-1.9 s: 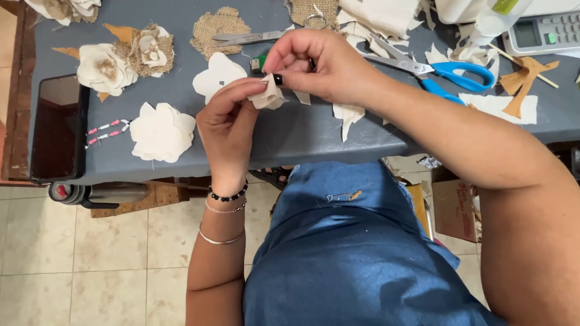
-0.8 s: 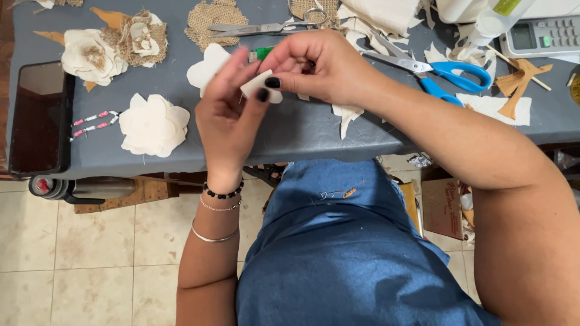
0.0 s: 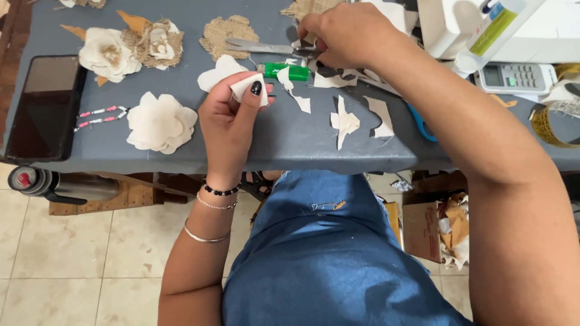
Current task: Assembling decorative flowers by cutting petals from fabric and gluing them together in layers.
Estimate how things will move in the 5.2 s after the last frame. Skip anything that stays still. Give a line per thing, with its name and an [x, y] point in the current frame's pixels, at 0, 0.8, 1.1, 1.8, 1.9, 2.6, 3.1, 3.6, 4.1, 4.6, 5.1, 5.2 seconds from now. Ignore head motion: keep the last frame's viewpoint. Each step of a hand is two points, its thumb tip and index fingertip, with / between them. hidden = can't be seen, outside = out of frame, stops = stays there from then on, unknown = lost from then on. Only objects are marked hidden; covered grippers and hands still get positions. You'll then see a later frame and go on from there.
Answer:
silver metal scissors: [292, 50] [295, 50] [310, 25] [293, 84] [292, 85] [293, 86] [293, 88] [286, 89] [281, 90] [287, 34] hidden hidden
left hand: [255, 86]/[258, 76] [252, 88]/[259, 78] [250, 87]/[255, 75] [258, 91]/[258, 78] [260, 91]/[260, 82] [256, 90]/[256, 82] [263, 92]/[265, 87] [259, 94]/[260, 93] [263, 95]/[264, 103] [250, 87]/[253, 73] [251, 95]/[238, 50] [257, 95]/[250, 55]
right hand: [331, 52]/[305, 34] [326, 58]/[323, 46] [332, 37]/[343, 29] [300, 126]/[324, 88] [299, 124]/[323, 87] [299, 119]/[327, 97] [299, 113]/[332, 98] [297, 132]/[322, 98] [291, 134]/[319, 90] [303, 68]/[322, 54] [312, 41]/[305, 29] [289, 77]/[270, 52]

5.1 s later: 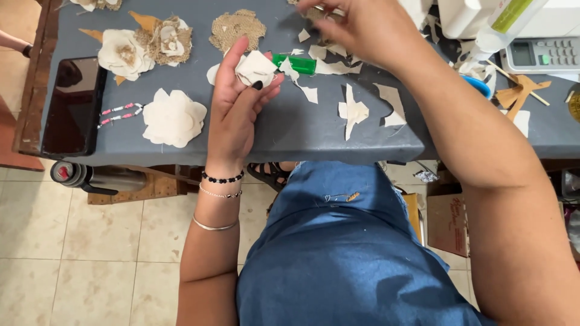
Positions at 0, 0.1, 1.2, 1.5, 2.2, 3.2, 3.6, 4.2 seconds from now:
white fabric petal cutout with center hole: [256, 70] [262, 73] [269, 75] [261, 73] [268, 69] [275, 75] [274, 89] [263, 125]
stained white fabric petal cutout: [256, 70] [262, 73] [269, 75] [261, 73] [268, 69] [274, 75] [273, 89] hidden
left hand: [257, 87]/[243, 41] [263, 86]/[256, 46] [265, 78]/[276, 84] [270, 77]/[269, 89] [258, 74]/[266, 61] [264, 76]/[263, 96] [260, 84]/[267, 85] [246, 114]/[254, 94]
right hand: [320, 27]/[312, 14] [294, 67]/[273, 41] [275, 75]/[290, 62] [276, 81]/[273, 63] [286, 63]/[286, 46] [290, 61]/[281, 45] [292, 73]/[276, 58] [291, 90]/[279, 86]

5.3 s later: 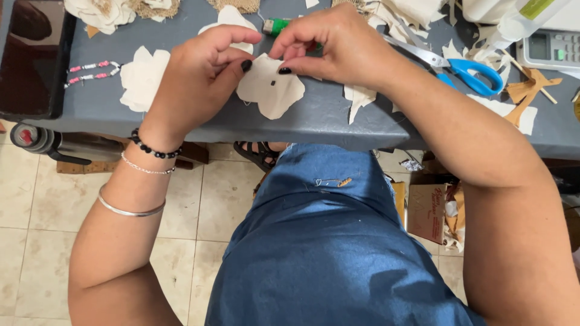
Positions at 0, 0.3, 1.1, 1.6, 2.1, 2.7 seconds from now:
white fabric petal cutout with center hole: [272, 85] [270, 87] [291, 72] [231, 108] stops
stained white fabric petal cutout: hidden hidden [216, 46] [230, 56] [255, 47] [267, 93]
left hand: [244, 63]/[256, 42] [242, 68]/[258, 41] [173, 40]/[189, 6] [188, 36]/[205, 18] [223, 56]/[201, 11] [126, 121]/[126, 102]
right hand: [280, 68]/[274, 57] [273, 72]/[275, 61] [301, 46]/[296, 40] [247, 50]/[234, 24] [278, 27]/[275, 23] [277, 40]/[267, 25]

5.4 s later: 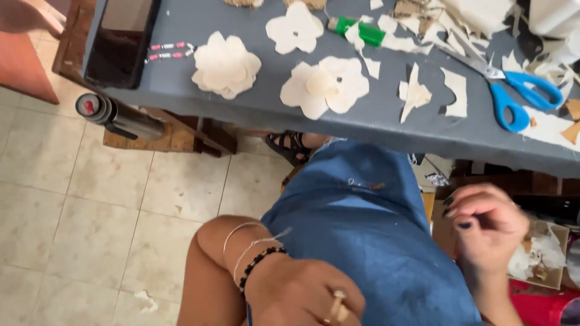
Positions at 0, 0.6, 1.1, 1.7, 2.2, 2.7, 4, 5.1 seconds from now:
right hand: [456, 215]/[455, 213] [445, 236]/[443, 234] [439, 234]/[439, 232] [431, 230]/[430, 231] [430, 229]/[431, 232] [425, 231]/[426, 232] stops

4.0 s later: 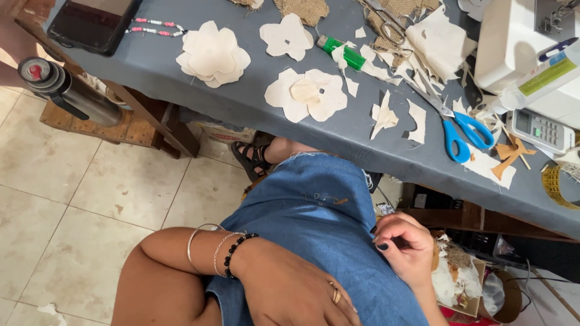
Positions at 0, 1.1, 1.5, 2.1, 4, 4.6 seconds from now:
white fabric petal cutout with center hole: [286, 95] [286, 95] [286, 95] [286, 95] [349, 41] [346, 60]
stained white fabric petal cutout: [320, 93] [320, 93] [320, 93] [320, 93] [404, 1] [352, 68]
left hand: outside outside outside outside [329, 20]/[326, 24] [322, 48]/[326, 40]
right hand: [378, 239]/[378, 242] [377, 239]/[378, 242] [377, 240]/[377, 242] [377, 240]/[377, 243] outside/[426, 12] [364, 42]/[367, 27]

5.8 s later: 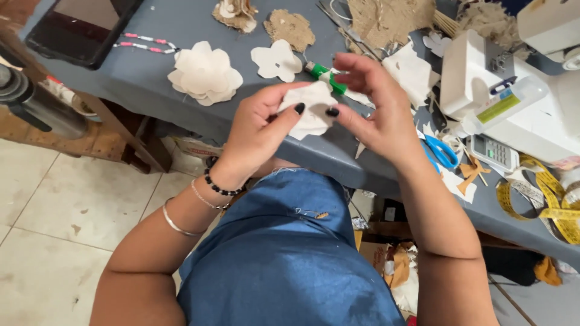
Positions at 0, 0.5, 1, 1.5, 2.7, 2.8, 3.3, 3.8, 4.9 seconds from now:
white fabric petal cutout with center hole: [307, 110] [303, 113] [305, 123] [311, 143] [303, 117] stops
stained white fabric petal cutout: [310, 116] [308, 117] [322, 151] [316, 155] [357, 163] [356, 161] [333, 126] [330, 125] [326, 133]
left hand: [299, 109]/[313, 86] [284, 111]/[295, 93] [287, 116]/[293, 133] [303, 153]/[319, 130] [198, 94]/[202, 77] [195, 90]/[200, 79] [178, 88]/[200, 76] [182, 78]/[190, 75] [185, 75]/[206, 69]
right hand: [336, 108]/[339, 66] [339, 114]/[336, 105] [357, 151]/[350, 143] [335, 146]/[334, 136] [376, 153]/[385, 150] [378, 151]/[385, 147] [351, 114]/[353, 107] [347, 116]/[348, 107] [344, 119]/[347, 114]

